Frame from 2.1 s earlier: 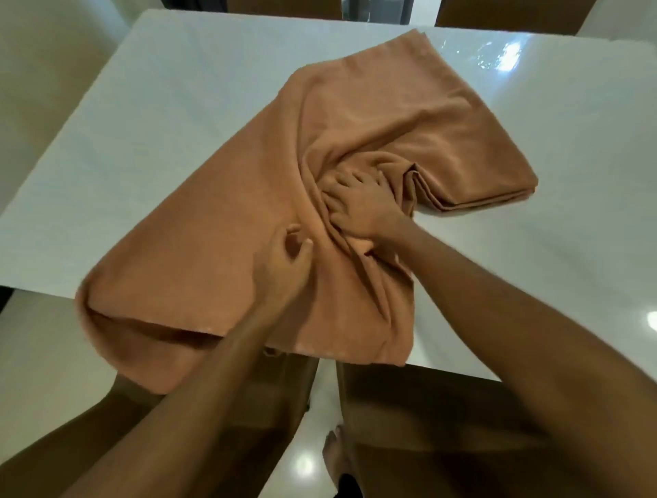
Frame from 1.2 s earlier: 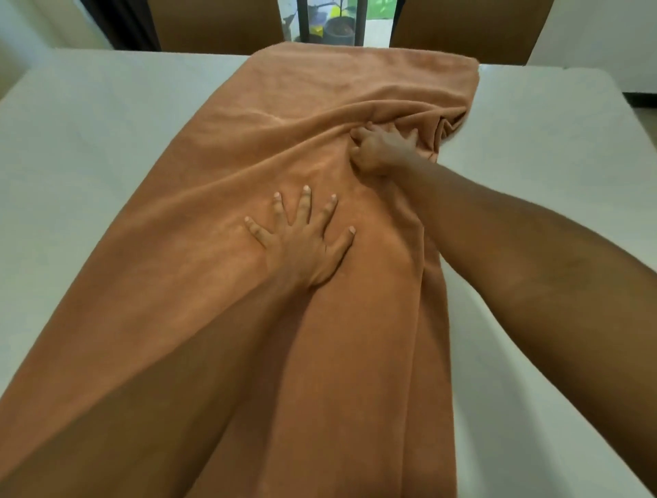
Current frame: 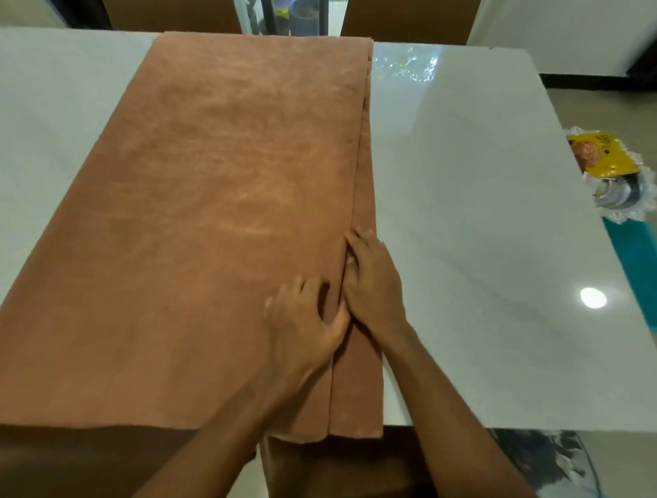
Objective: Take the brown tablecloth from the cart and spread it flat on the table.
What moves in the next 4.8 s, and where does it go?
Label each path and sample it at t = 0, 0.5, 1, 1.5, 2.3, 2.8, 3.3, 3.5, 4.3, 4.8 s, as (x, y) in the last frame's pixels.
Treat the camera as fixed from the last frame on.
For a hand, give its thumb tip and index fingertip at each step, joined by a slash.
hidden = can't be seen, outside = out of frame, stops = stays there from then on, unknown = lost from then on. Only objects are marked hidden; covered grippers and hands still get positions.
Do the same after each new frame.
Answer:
brown tablecloth: (226, 226) (208, 236) (200, 242) (214, 231) (133, 236) (87, 245) (109, 225) (165, 213) (200, 218) (204, 236)
left hand: (345, 297)/(329, 290) (271, 358)/(257, 343) (167, 377)/(146, 350) (144, 350)/(127, 321) outside outside outside/(10, 261) (89, 220)/(101, 200) (162, 228)/(158, 215) (174, 265)/(176, 237)
right hand: (356, 256)/(349, 234) (320, 345)/(339, 305) (229, 346)/(239, 314) (185, 361)/(221, 307) (95, 357)/(143, 309) (98, 355)/(143, 305) (106, 319)/(156, 294) (167, 210)/(197, 184) (216, 225)/(249, 194) (230, 273)/(259, 255)

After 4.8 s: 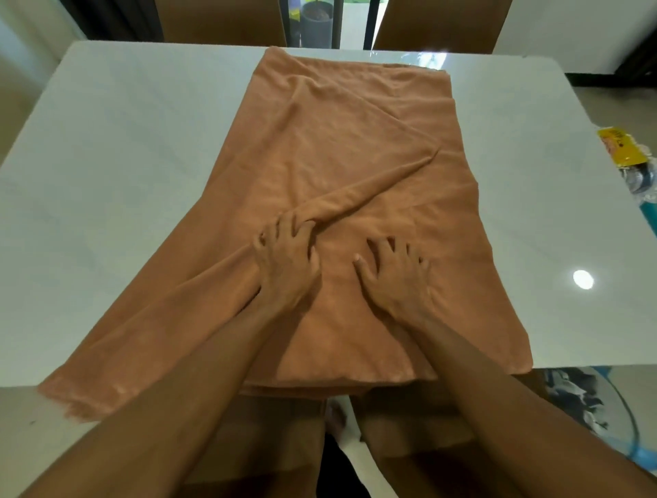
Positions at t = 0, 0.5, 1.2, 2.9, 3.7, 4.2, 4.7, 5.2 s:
brown tablecloth: (334, 226) (349, 213) (313, 201) (280, 181) (217, 175) (199, 204) (204, 217) (210, 219)
left hand: (311, 251)/(308, 228) (365, 141)/(365, 133) (151, 108)/(119, 87) (227, 128)/(217, 129) (66, 234)/(49, 221) (84, 341)/(80, 349) (80, 366)/(78, 385) outside
right hand: (360, 255)/(374, 241) (372, 144)/(374, 118) (359, 145)/(370, 137) (307, 103)/(318, 97) (140, 205)/(160, 178) (133, 268)/(150, 249) (135, 297)/(155, 263) (133, 306)/(155, 266)

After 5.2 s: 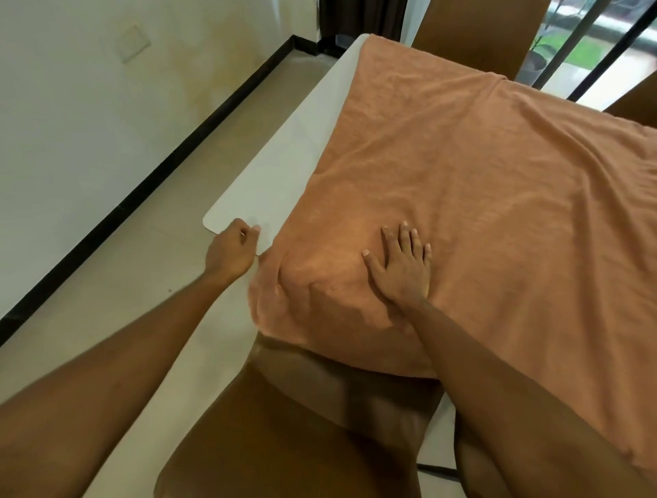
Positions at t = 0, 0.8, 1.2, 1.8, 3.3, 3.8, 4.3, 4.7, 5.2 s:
brown tablecloth: (477, 216) (481, 220) (516, 232) (622, 282) (496, 236) (460, 206) (440, 206) (434, 203) (418, 195)
left hand: (256, 225)/(248, 241) (478, 339)/(468, 294) (475, 319)/(469, 282) outside (589, 354)/(552, 357) (351, 141)/(346, 145) (388, 229)/(369, 226) (393, 242)/(362, 202) (320, 181)/(312, 173)
right hand: (368, 251)/(386, 229) (507, 324)/(533, 306) (559, 348)/(572, 328) outside (591, 230)/(596, 243) (478, 77)/(471, 70) (449, 129)/(441, 127) (426, 143)/(434, 144) (393, 81)/(387, 78)

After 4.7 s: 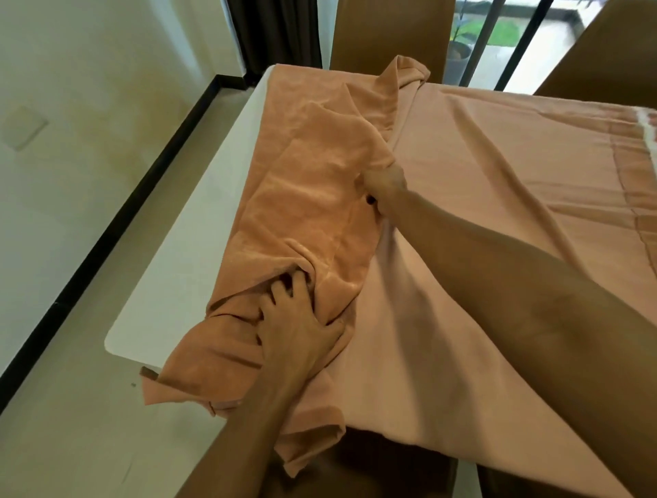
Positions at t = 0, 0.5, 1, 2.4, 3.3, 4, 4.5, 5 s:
brown tablecloth: (385, 246) (363, 244) (394, 250) (447, 277) (507, 281) (595, 312) (519, 287) (484, 275)
left hand: (346, 312)/(297, 270) (236, 262)/(222, 257) (300, 289)/(308, 296) (400, 370)/(366, 321) (565, 420)/(561, 417) outside (412, 390)/(368, 363) (424, 383)/(369, 348)
right hand: (360, 177)/(370, 174) (300, 119)/(292, 118) (377, 179)/(362, 162) (442, 258)/(445, 231) outside outside (457, 362)/(449, 330) (427, 324)/(429, 301)

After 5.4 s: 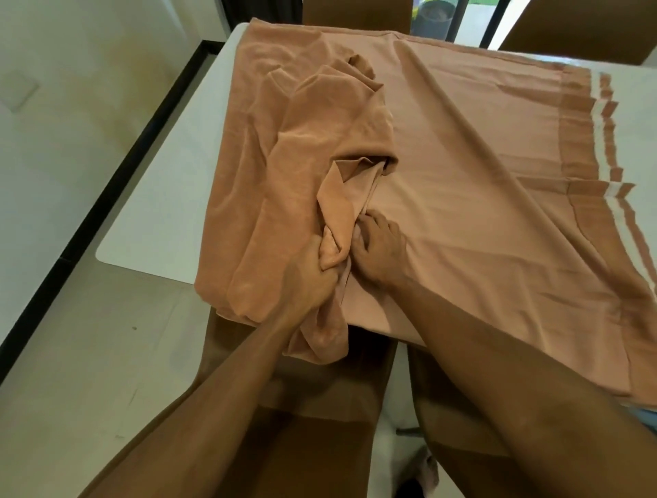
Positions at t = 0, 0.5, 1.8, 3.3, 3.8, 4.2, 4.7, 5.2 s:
brown tablecloth: (395, 190) (363, 187) (346, 186) (271, 152) (285, 127) (277, 97) (289, 101) (290, 87)
left hand: (337, 259)/(329, 248) (117, 239)/(112, 232) (183, 248)/(173, 244) (202, 135)/(213, 121) (222, 69)/(225, 64) (237, 43)/(242, 31) (254, 29)/(262, 23) (263, 36)/(273, 26)
right hand: (354, 233)/(358, 218) (302, 216)/(304, 200) (333, 242)/(343, 224) (232, 121)/(254, 121) (251, 87)/(285, 89) (266, 44)/(282, 48) (317, 34)/(341, 36) (286, 41)/(302, 41)

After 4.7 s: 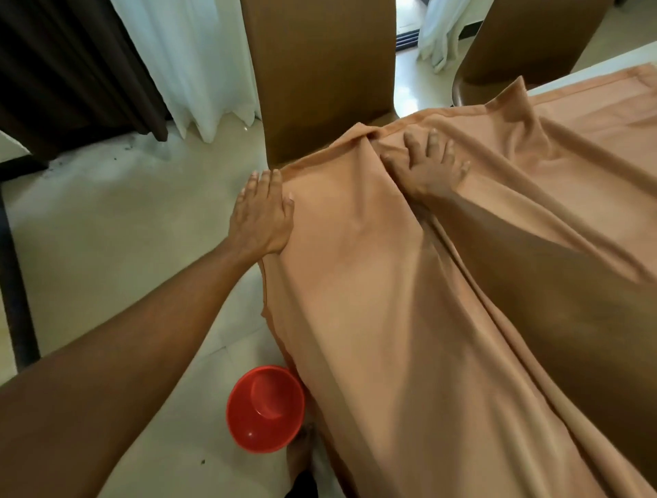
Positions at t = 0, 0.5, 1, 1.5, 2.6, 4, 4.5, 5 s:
brown tablecloth: (441, 277) (466, 271) (448, 280) (513, 304) outside outside outside outside
left hand: (287, 193)/(272, 170) (331, 205)/(319, 174) (315, 167)/(308, 156) (384, 231)/(379, 213) outside outside outside outside
right hand: (391, 153)/(409, 136) (370, 192)/(378, 175) (365, 151)/(373, 139) (518, 308)/(540, 280) outside outside outside outside

